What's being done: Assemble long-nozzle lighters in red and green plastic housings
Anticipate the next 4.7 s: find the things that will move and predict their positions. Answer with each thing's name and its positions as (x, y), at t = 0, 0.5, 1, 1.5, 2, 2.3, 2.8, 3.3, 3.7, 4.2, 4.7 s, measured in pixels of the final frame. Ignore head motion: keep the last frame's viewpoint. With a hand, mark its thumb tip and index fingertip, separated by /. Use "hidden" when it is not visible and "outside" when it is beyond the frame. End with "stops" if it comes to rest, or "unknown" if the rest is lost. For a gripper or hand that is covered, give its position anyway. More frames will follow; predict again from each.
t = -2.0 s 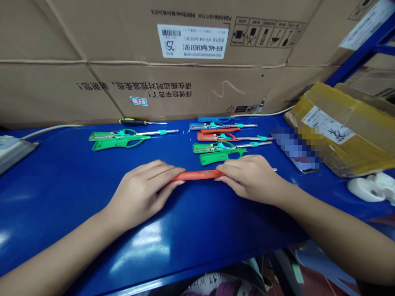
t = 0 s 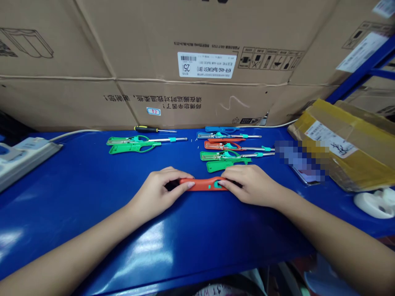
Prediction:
red long-nozzle lighter: (216, 184) (214, 183) (211, 186) (213, 188) (210, 189) stops
left hand: (192, 184)/(195, 181) (190, 183)/(197, 178) (193, 188)/(198, 183) (195, 196)/(198, 185) (195, 199)/(197, 190) (195, 199)/(196, 191) (195, 199)/(197, 190) (195, 199)/(197, 190) (195, 199)/(198, 190) (194, 198)/(197, 189) (192, 198)/(199, 185)
right hand: (221, 182)/(227, 187) (219, 181)/(214, 176) (236, 156)/(232, 157) (216, 144)/(213, 142) (203, 138)/(200, 139) (207, 150)/(205, 148) (211, 137)/(209, 135) (209, 145)/(205, 143) (209, 139)/(207, 139) unknown

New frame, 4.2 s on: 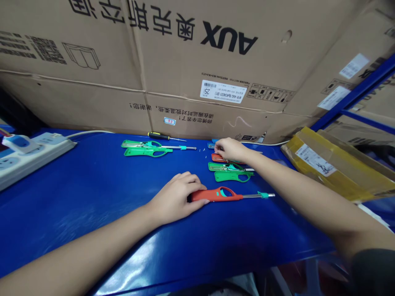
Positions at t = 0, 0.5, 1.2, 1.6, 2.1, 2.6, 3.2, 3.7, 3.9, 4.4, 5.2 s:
red long-nozzle lighter: (221, 194) (221, 194) (220, 191) (221, 196) (221, 204) (200, 154) (182, 175) (185, 178) (197, 181) (208, 178) (212, 177)
left hand: (207, 202)/(208, 194) (204, 202)/(210, 191) (201, 199)/(205, 187) (198, 205)/(207, 195) (205, 213)/(204, 210) (200, 169)/(199, 166) (211, 186)/(205, 178) (209, 179)/(207, 180) (179, 156)/(181, 156) (167, 148)/(165, 144) (174, 182)/(174, 179)

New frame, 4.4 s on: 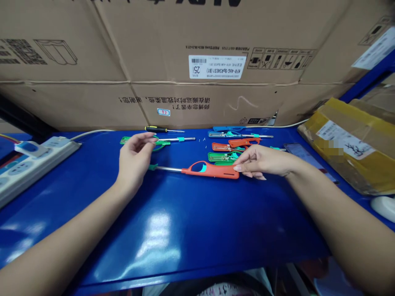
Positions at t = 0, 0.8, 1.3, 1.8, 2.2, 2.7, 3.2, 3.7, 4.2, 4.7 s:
red long-nozzle lighter: (204, 170) (209, 169) (203, 168) (202, 168) (192, 180) (183, 188) stops
tiny silver screw: hidden hidden hidden hidden hidden hidden (221, 171) (210, 168) (208, 173) (209, 179)
left hand: (158, 142)/(156, 137) (169, 176)/(170, 173) (186, 177)/(188, 174) (187, 177)/(189, 173) (186, 186)/(185, 177) (197, 194)/(203, 182) (201, 195)/(205, 180) (203, 185)/(206, 176) (203, 184)/(209, 175) (202, 185)/(212, 180)
right hand: (233, 173)/(241, 177) (239, 167)/(243, 172) (229, 162)/(241, 169) (228, 161)/(240, 169) (218, 181)/(226, 187) (213, 183)/(217, 182) (217, 171)/(223, 172) (208, 170)/(211, 170) (205, 177)/(210, 172) (207, 185)/(214, 174)

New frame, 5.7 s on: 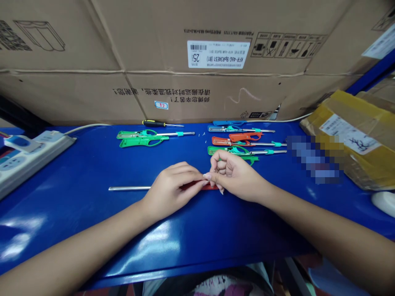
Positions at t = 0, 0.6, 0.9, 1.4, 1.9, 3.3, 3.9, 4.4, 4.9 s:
tiny silver screw: (206, 176) (204, 173) (204, 174) (216, 174) (212, 175) stops
left hand: (206, 184)/(210, 182) (204, 178)/(205, 180) (205, 179)/(207, 181) (203, 187)/(207, 178) stops
right hand: (201, 180)/(215, 170) (210, 172)/(209, 173) (209, 175)/(207, 180) (220, 173)/(219, 177) (216, 174)/(215, 178) (213, 172)/(217, 174) (210, 174)/(217, 176) (214, 159)/(221, 166) (256, 133)/(254, 134)

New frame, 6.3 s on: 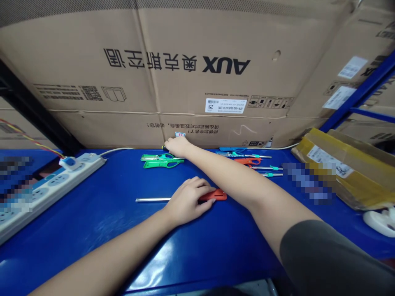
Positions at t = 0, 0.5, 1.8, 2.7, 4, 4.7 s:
red long-nozzle lighter: (199, 197) (202, 200) (204, 199) (205, 198) stops
black and yellow screwdriver: (189, 144) (206, 138) (260, 174) (257, 181) hidden (251, 180)
tiny silver screw: (225, 193) (225, 193) (225, 193) (225, 193) hidden (235, 198)
left hand: (215, 199)/(219, 192) (218, 204)/(223, 198) (220, 204)/(224, 199) (221, 205)/(225, 200) (222, 206)/(228, 199) (222, 206)/(228, 199)

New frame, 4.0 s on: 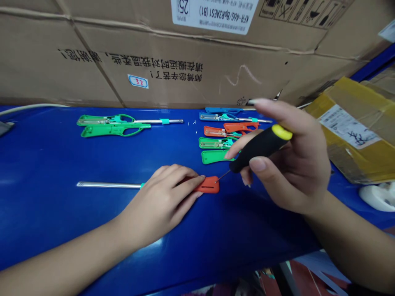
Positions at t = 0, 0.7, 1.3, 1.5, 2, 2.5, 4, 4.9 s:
black and yellow screwdriver: hidden (246, 162) (248, 159) (250, 159) (247, 156) (248, 158) (256, 159) (260, 171)

